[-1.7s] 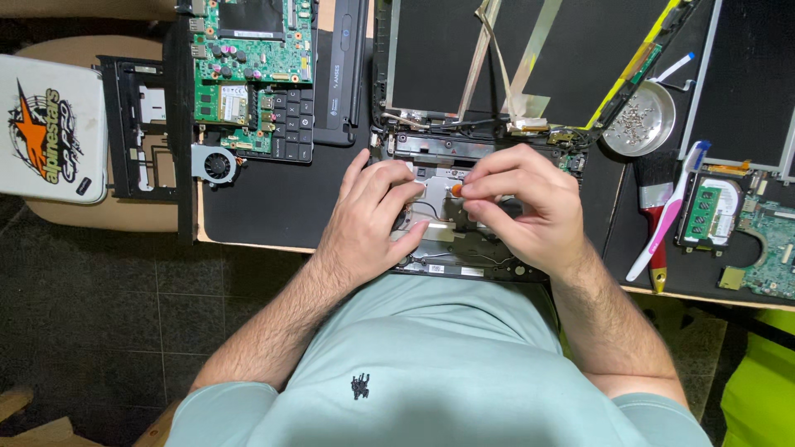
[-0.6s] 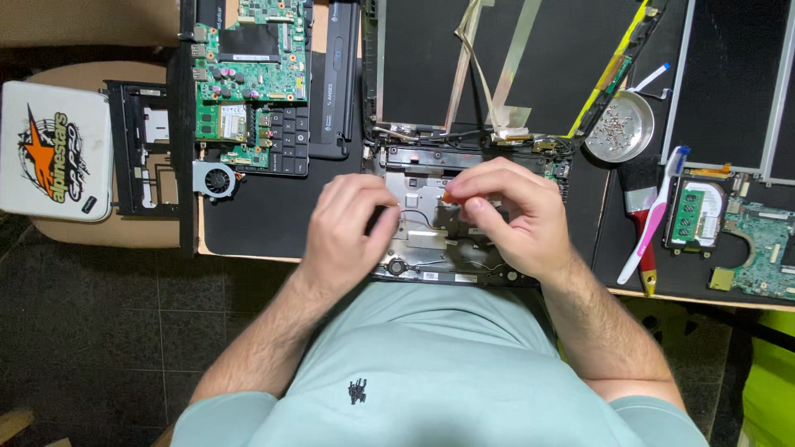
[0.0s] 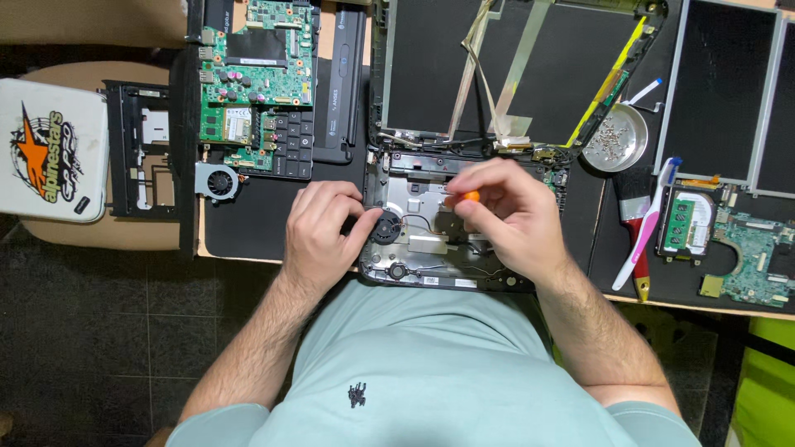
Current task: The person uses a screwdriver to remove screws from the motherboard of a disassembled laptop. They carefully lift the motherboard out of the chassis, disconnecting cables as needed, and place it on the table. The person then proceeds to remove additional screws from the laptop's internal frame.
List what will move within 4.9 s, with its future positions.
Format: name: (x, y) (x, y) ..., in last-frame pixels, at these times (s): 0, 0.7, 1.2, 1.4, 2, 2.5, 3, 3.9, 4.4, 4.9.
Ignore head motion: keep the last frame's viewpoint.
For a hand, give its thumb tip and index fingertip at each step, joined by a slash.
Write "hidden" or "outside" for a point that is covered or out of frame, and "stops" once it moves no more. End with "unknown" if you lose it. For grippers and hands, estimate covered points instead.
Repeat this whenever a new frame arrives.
orange-handled screwdriver: (465, 199) (462, 192) (465, 187) (475, 186) (683, 147) (690, 143) (711, 143) (480, 183) (386, 178) (386, 190)
left hand: (378, 206)/(359, 217) (383, 219)/(377, 206) (383, 218)/(377, 207) (382, 218)/(378, 209) (382, 216)/(375, 206) (380, 215)/(372, 207) (378, 214)/(372, 205) (376, 216)/(371, 207) (370, 214)/(368, 207) (369, 214)/(368, 215)
right hand: (456, 202)/(462, 187) (461, 196)/(457, 181) (462, 193)/(454, 158) (471, 192)/(464, 156) (655, 134)/(661, 135) (666, 122)/(678, 135) (678, 129)/(686, 132) (448, 205)/(480, 140) (388, 186)/(380, 164) (385, 201)/(376, 180)

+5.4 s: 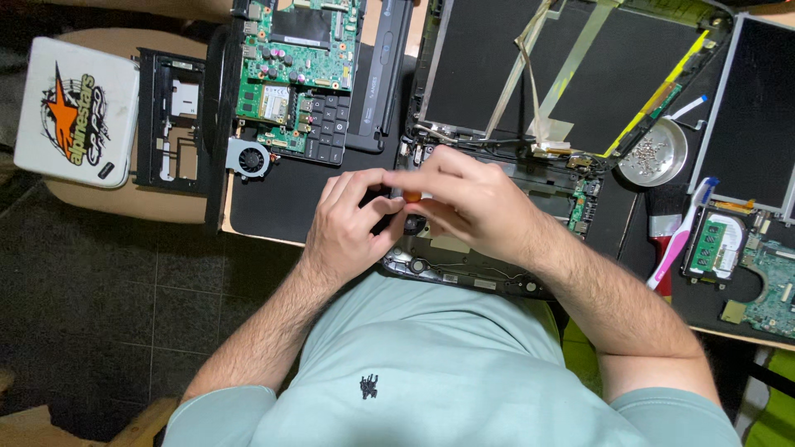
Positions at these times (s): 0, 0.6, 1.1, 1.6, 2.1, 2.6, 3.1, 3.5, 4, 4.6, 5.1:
orange-handled screwdriver: (411, 194) (417, 186) (418, 185) (419, 184) (418, 186) (416, 182) (421, 185) (415, 182) (418, 177) stops
left hand: (404, 204)/(396, 206) (416, 222)/(400, 205) stops
right hand: (412, 198)/(391, 181) (409, 194)/(401, 166) (414, 185)/(400, 184) (422, 183)/(402, 168) (411, 190)/(405, 178) (424, 172)/(392, 173) (405, 198)/(402, 173) (417, 180)/(401, 180) (424, 177)/(402, 155) (430, 166)/(395, 164) (416, 180)/(403, 166)

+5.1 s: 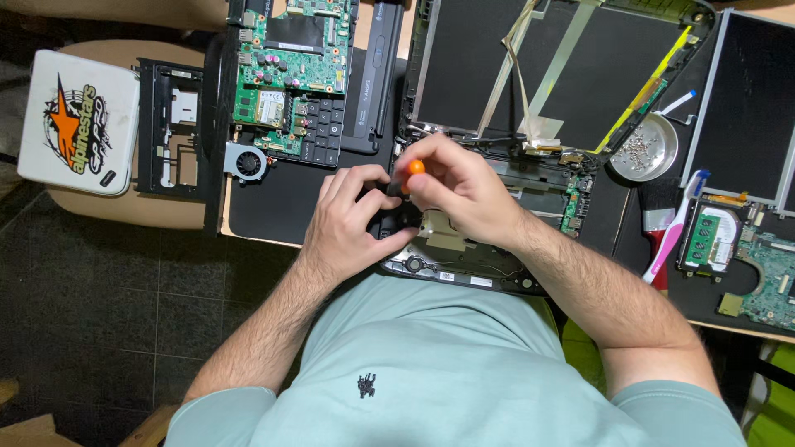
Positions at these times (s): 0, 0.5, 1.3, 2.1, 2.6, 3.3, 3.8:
orange-handled screwdriver: (414, 171) (424, 164) (452, 171) (441, 194) (443, 200) (675, 149) (469, 219)
left hand: (410, 224)/(395, 204) (410, 226)/(394, 205) (407, 193)/(392, 192) (415, 193)/(410, 208) (413, 182)/(413, 200) (368, 202)/(362, 213) (388, 235)/(385, 203)
right hand: (409, 179)/(396, 166) (413, 172)/(405, 156) (435, 171)/(437, 156) (415, 205)/(416, 191) (425, 199)/(424, 195) (654, 151)/(667, 158) (457, 236)/(456, 205)

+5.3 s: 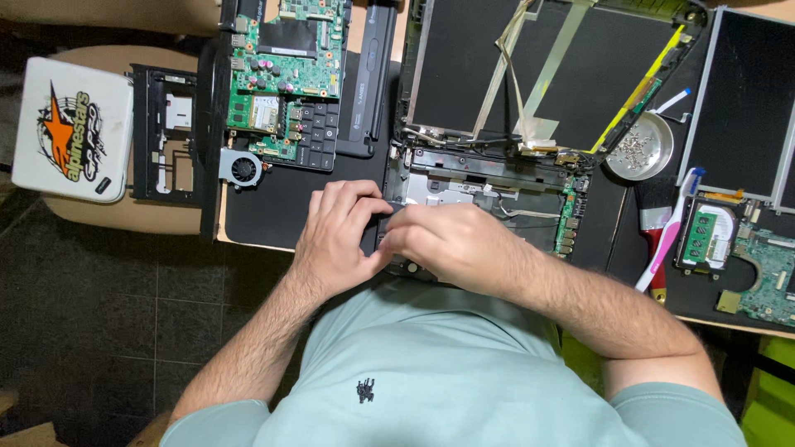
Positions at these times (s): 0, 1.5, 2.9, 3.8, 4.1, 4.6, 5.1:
left hand: (389, 236)/(386, 214) (387, 238)/(371, 234) (390, 236)/(370, 234) (391, 240)/(374, 234) (391, 241)/(375, 240) (391, 235)/(372, 232) (396, 239)/(375, 239)
right hand: (388, 245)/(388, 239) (387, 253)/(371, 252) (392, 237)/(370, 245) (387, 252)/(378, 239) (385, 257)/(383, 230) (392, 227)/(366, 234) (388, 258)/(383, 230)

